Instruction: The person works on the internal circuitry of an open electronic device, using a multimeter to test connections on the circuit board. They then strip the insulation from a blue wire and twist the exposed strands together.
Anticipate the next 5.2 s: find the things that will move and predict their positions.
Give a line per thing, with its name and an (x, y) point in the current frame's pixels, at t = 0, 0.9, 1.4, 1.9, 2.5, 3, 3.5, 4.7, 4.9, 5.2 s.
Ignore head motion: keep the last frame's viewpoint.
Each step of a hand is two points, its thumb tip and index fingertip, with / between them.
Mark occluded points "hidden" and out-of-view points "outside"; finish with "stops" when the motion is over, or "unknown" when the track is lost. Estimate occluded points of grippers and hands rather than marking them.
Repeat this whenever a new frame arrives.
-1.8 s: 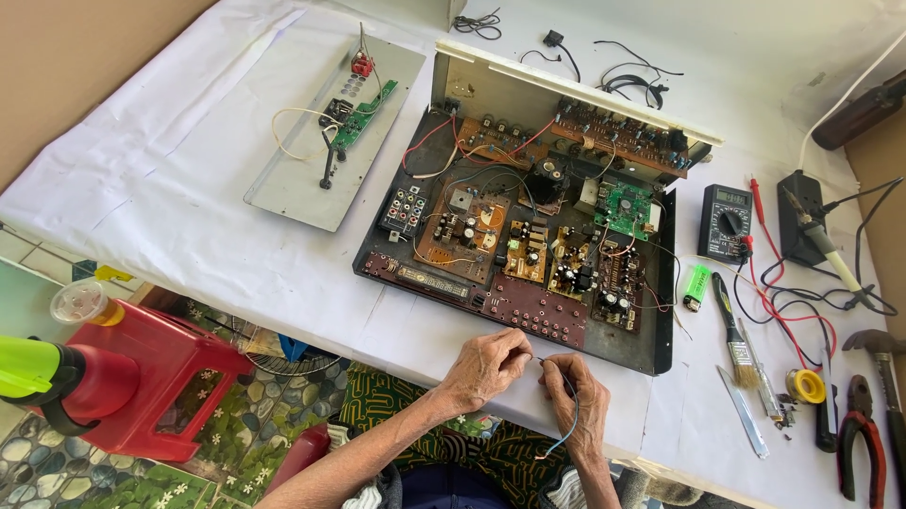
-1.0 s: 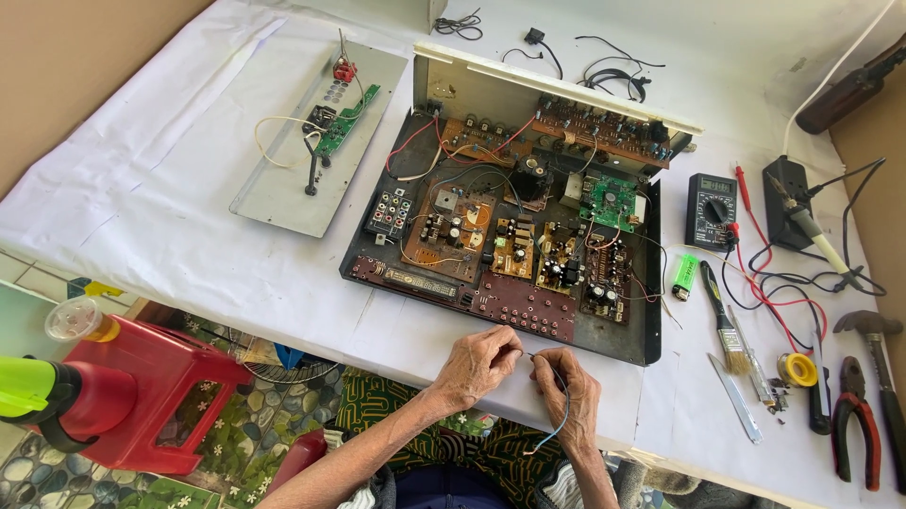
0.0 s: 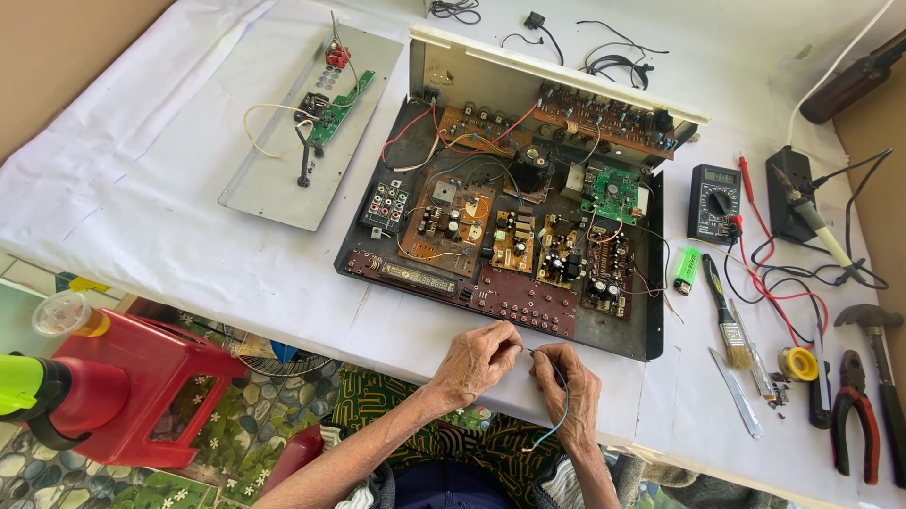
short blue wire: (565, 393) (585, 383) (574, 371) (572, 345) (569, 352) (560, 351) (549, 356) (524, 378) (512, 371) (514, 366)
left hand: (512, 349)/(512, 352) (513, 345)/(510, 350) (509, 345)/(508, 352) (556, 359)/(555, 368) (561, 374)/(564, 371) (547, 358)/(549, 359) (548, 361)/(553, 361) (506, 328)/(507, 332) (503, 331)/(507, 332) (497, 335)/(499, 339)
right hand: (541, 358)/(536, 364) (536, 357)/(530, 371) (537, 362)/(532, 384) (504, 381)/(531, 401) (525, 367)/(534, 391) (569, 354)/(562, 325) (563, 364)/(553, 351) (509, 380)/(502, 371) (528, 365)/(513, 365) (545, 350)/(526, 352)

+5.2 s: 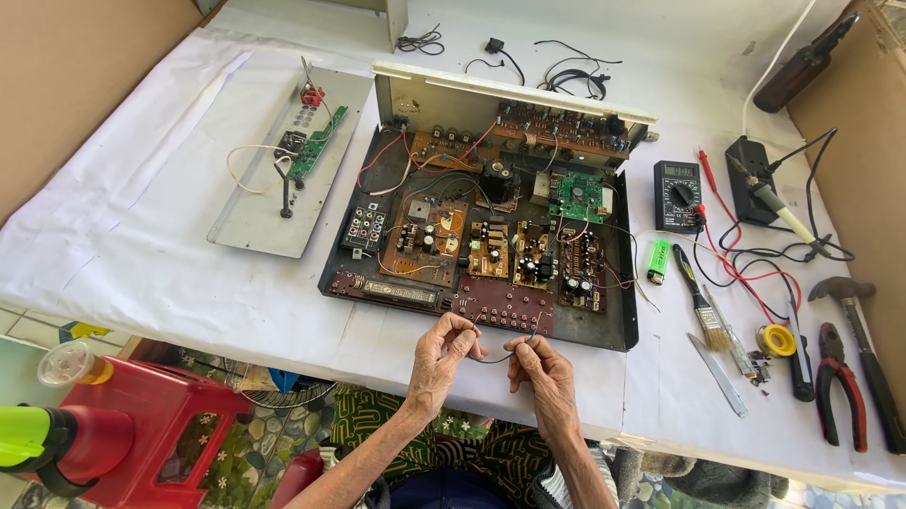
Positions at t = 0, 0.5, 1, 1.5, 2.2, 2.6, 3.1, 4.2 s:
short blue wire: (493, 362) (496, 369) (510, 370) (516, 373) (521, 371) (522, 370) (525, 370) (532, 356)
left hand: (473, 333)/(476, 338) (480, 347)/(483, 352) (485, 353)/(489, 355) (490, 358)/(490, 351) (493, 359)/(491, 355) (492, 358)/(491, 355) (492, 359)/(498, 339) (495, 311)/(502, 304)
right hand: (521, 345)/(505, 349) (518, 346)/(506, 335) (531, 340)/(532, 332) (538, 337)/(539, 325) (535, 334)/(537, 325) (535, 336)/(535, 327) (536, 335)/(536, 326) (529, 304)/(522, 300)

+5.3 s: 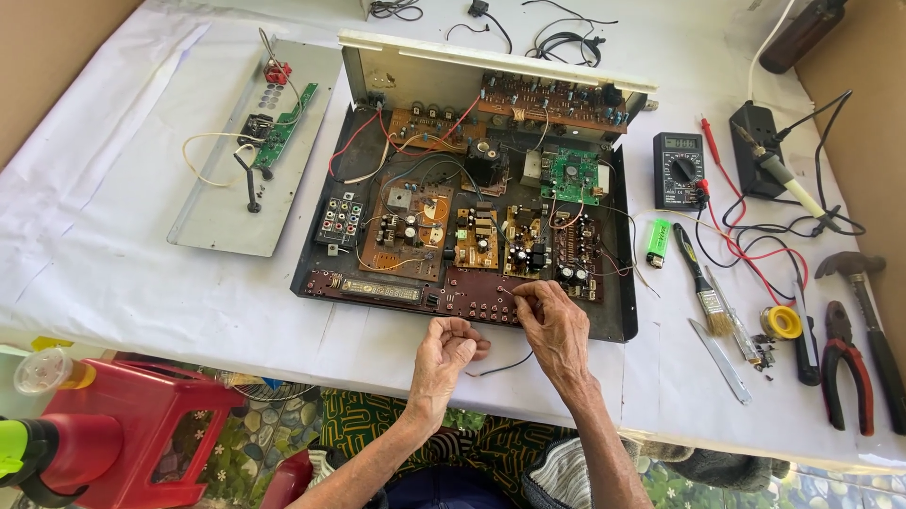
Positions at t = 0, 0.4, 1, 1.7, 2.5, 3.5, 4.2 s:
left hand: (472, 343)/(468, 331) (478, 349)/(481, 342) (481, 339)/(489, 327) (479, 341)/(489, 337) stops

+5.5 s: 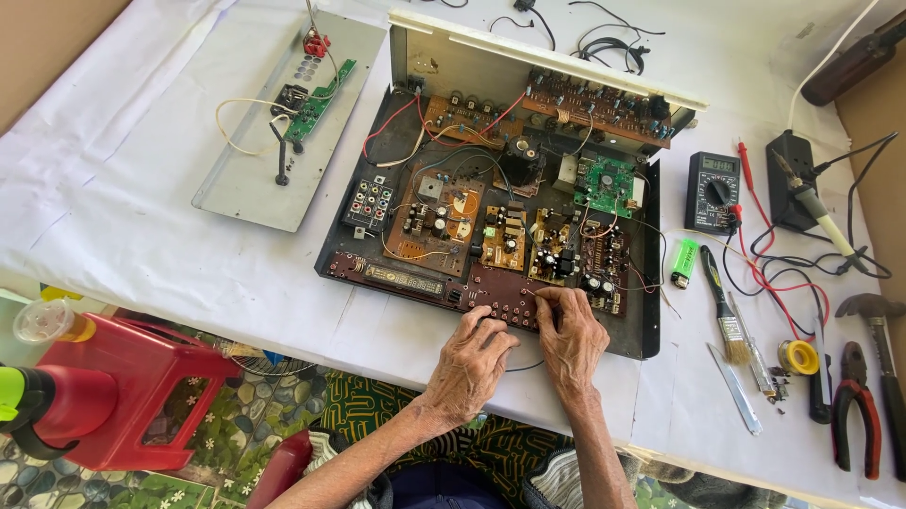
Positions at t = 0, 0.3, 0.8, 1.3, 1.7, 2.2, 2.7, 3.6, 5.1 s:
short blue wire: (541, 362) (537, 359) (519, 386) (522, 382) (522, 381) (521, 384) (522, 383) (521, 377) (523, 373)
left hand: (506, 344)/(512, 341) (495, 333)/(501, 322) (496, 333)/(500, 326) (494, 334)/(498, 322) (498, 333)/(499, 329) (491, 331)/(495, 334) (494, 333)/(497, 331) (495, 333)/(497, 325) (484, 341)/(494, 336)
right hand: (543, 298)/(540, 297) (542, 310)/(539, 307) (514, 333)/(512, 333) (515, 335)/(514, 335) (512, 337)/(511, 335) (510, 337)/(510, 336) (511, 337)/(510, 336) (510, 336)/(511, 335) (516, 336)/(518, 334)

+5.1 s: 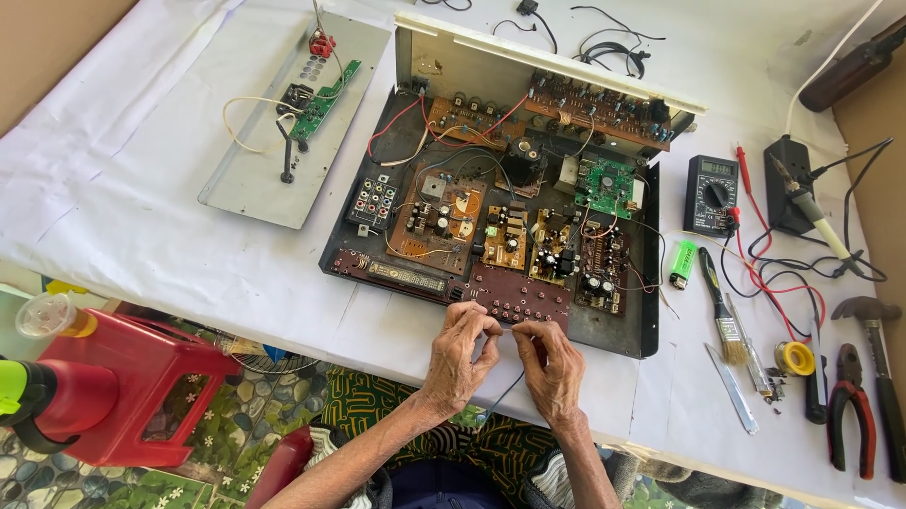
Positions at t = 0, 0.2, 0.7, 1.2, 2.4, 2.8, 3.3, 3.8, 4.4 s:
short blue wire: (524, 370) (526, 366) (526, 370) (527, 371) (532, 363) (540, 362) (549, 358) (554, 361) (519, 384)
left hand: (485, 339)/(496, 333) (488, 339)/(498, 335) (497, 333)/(501, 337) (500, 335)/(504, 341) (499, 338)/(503, 342) (495, 340)/(501, 342) (498, 341)/(501, 344) (497, 341)/(502, 344) (505, 344)/(498, 343)
right hand: (517, 334)/(518, 332) (520, 331)/(520, 329) (520, 326)/(518, 323) (520, 326)/(519, 323) (532, 325)/(532, 322) (539, 321)/(541, 319) (544, 300)/(541, 297) (548, 307)/(547, 308) (510, 342)/(510, 342)

